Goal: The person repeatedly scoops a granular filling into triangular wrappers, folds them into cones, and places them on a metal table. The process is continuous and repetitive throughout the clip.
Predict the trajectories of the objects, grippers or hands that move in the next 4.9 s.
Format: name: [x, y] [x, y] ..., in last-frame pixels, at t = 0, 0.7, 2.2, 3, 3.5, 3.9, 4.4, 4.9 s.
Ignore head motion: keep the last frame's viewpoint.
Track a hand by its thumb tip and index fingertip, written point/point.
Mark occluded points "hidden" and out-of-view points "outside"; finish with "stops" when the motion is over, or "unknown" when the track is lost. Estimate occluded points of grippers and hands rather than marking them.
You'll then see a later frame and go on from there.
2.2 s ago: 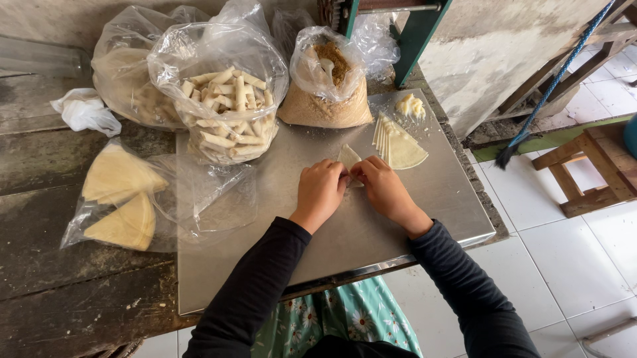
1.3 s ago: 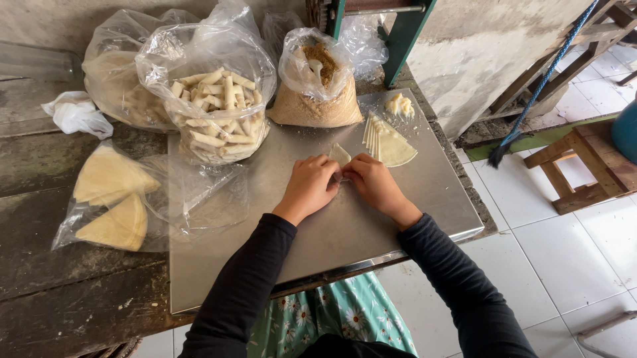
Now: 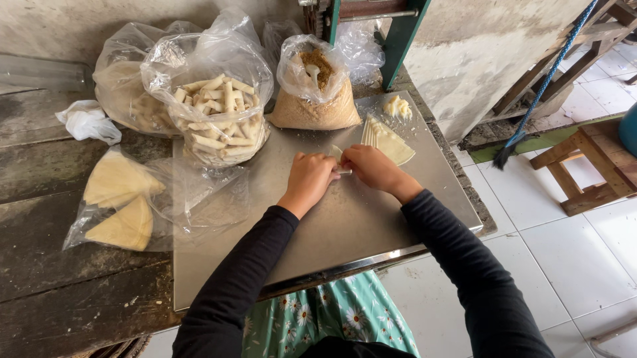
triangular pastry wrapper: [339, 163] [339, 164] [338, 161] [342, 151] [300, 100] hidden hidden hidden
left hand: [337, 174]/[331, 172] [337, 170]/[331, 167] [335, 164]/[332, 163] [334, 144]/[330, 145] [296, 113]/[287, 112] [325, 127]/[327, 122] [376, 150]/[376, 149] [381, 167]/[380, 160]
right hand: [348, 167]/[346, 163] [349, 169]/[351, 164] [346, 163]/[347, 162] [348, 126]/[355, 128] [386, 130]/[388, 133] [387, 174]/[385, 162] [384, 159]/[385, 154] [388, 153]/[391, 151]

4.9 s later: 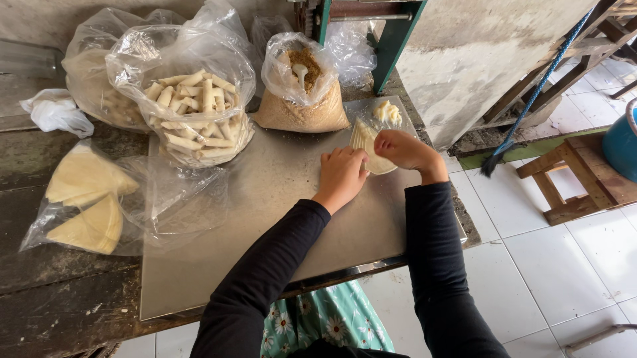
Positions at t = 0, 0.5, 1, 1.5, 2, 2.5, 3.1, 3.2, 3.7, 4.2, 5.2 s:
triangular pastry wrapper: [378, 155] [387, 140] [326, 136] [287, 165] [296, 174] [290, 180] [297, 180] [297, 180] [299, 183] [299, 180] [302, 177]
small plastic spoon: [301, 74] [301, 74] [301, 74] [301, 74] [301, 74] [294, 63] [313, 65] [316, 66] [332, 63] [340, 170] [358, 149]
left hand: [365, 170]/[364, 163] [368, 167]/[369, 161] [313, 162]/[315, 160] [301, 159]/[308, 164] [311, 177]/[313, 167] [315, 178]/[309, 175] [312, 181]/[306, 176] [312, 182]/[306, 175] [309, 184]/[305, 175] [304, 183]/[305, 172] [307, 180]/[305, 168]
right hand: [374, 156]/[377, 154] [396, 129]/[399, 127] [345, 123]/[347, 119] [313, 160]/[312, 154] [303, 97]/[298, 76] [292, 62]/[290, 56] [328, 41]/[322, 50] [333, 43]/[324, 52] [363, 51]/[351, 56] [366, 156]/[356, 159] [377, 158]/[373, 156]

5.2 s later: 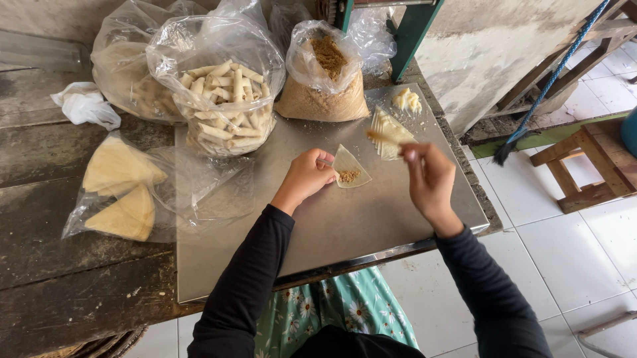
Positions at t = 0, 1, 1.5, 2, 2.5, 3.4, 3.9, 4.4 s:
small plastic spoon: [385, 140] [323, 61] stops
left hand: [333, 172]/[330, 160] [341, 172]/[335, 165] [341, 170]/[335, 164] [340, 171]/[336, 165] [340, 182]/[340, 173] [340, 168]/[336, 168] stops
right hand: [408, 150]/[403, 148] [365, 177]/[374, 176] [363, 176]/[370, 175] [350, 179]/[351, 169] [352, 181]/[346, 174] [346, 171]/[349, 166] [347, 165]/[352, 162] [350, 166]/[351, 161]

